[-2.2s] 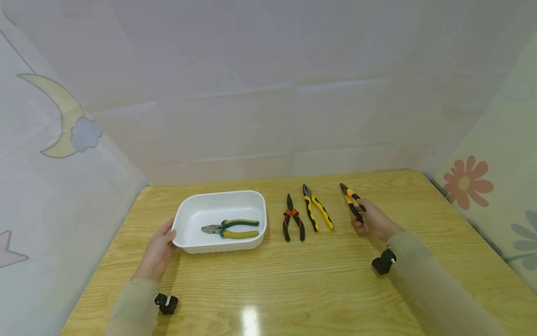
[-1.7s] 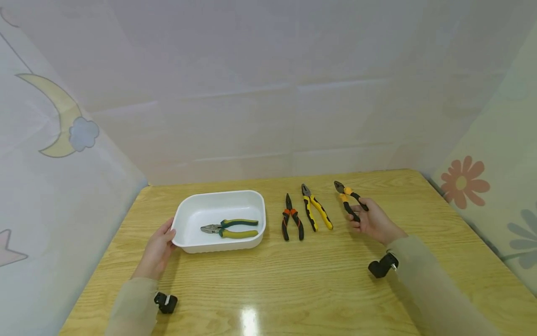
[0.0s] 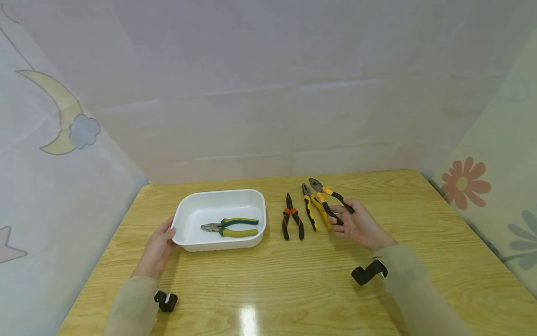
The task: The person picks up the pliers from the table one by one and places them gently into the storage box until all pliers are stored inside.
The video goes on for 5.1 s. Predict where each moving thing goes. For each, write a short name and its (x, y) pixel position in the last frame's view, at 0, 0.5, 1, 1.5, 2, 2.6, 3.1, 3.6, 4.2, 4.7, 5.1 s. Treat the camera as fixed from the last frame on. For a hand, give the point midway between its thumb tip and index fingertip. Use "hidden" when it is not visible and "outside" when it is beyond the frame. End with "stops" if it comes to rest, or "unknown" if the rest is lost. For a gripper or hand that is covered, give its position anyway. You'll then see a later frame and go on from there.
pliers with black handles and orange collars: (326, 195) (316, 196) (305, 195) (295, 196) (285, 199) (274, 202) (264, 204) (254, 204) (243, 203) (233, 205) (232, 209)
right hand: (339, 204) (330, 206) (321, 203) (312, 204) (300, 208) (289, 210) (278, 213) (270, 212) (254, 208) (246, 215) (242, 212)

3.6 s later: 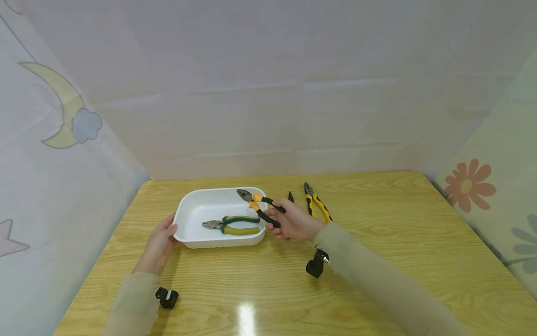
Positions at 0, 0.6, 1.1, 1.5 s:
pliers with black handles and orange collars: (257, 203) (245, 202) (235, 203) (234, 207)
right hand: (272, 211) (256, 207) (247, 213) (244, 210)

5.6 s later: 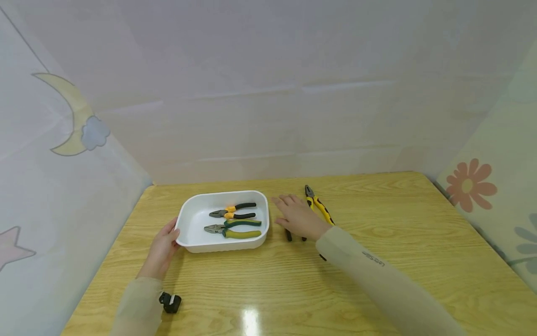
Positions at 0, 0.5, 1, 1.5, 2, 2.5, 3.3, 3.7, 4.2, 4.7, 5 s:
right hand: (279, 210) (287, 209) (297, 209) (307, 209) (312, 211) (318, 212) (318, 215) (320, 217) (325, 216) (327, 222) (325, 214)

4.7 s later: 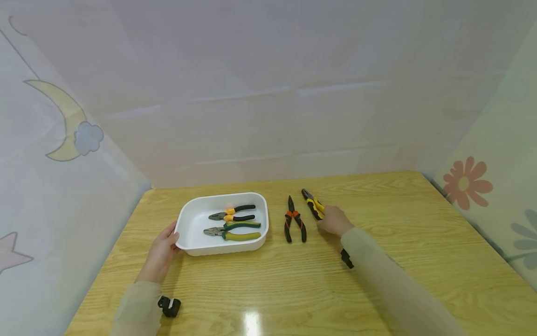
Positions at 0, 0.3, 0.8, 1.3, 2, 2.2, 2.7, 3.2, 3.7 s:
yellow pliers with black grip patches: (315, 205) (318, 207) (317, 206) (317, 199) (304, 200) (297, 199) (286, 199) (270, 199) (256, 202)
right hand: (327, 222) (324, 214) (328, 205) (328, 200) (319, 200) (313, 201) (303, 201) (292, 203) (280, 205)

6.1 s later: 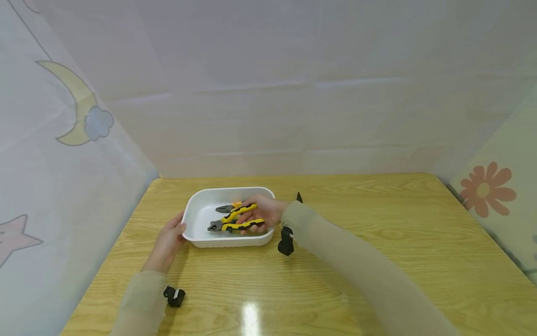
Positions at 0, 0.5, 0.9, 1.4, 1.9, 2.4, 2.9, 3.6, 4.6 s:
yellow pliers with black grip patches: (234, 220) (229, 222) (229, 225) (222, 230) stops
red and black needle-nose pliers: (300, 199) (300, 199) (300, 199) (300, 199) (300, 199) (300, 199) (300, 199) (300, 199) (304, 218)
right hand: (244, 216) (244, 214) (256, 207) (273, 202) (291, 201) (304, 201) (314, 205) (311, 214) (306, 224)

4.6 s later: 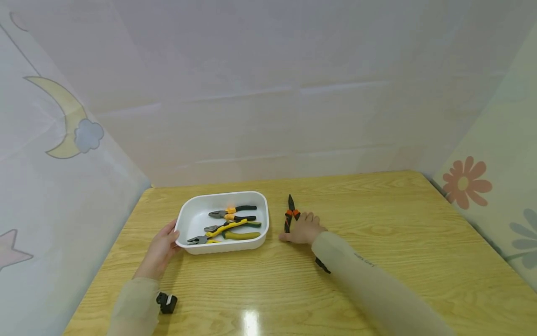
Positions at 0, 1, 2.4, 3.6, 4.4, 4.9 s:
red and black needle-nose pliers: (293, 217) (298, 215) (303, 204) (280, 201) (261, 197) (254, 201)
right hand: (298, 225) (303, 233) (311, 210) (292, 209) (277, 207) (269, 210)

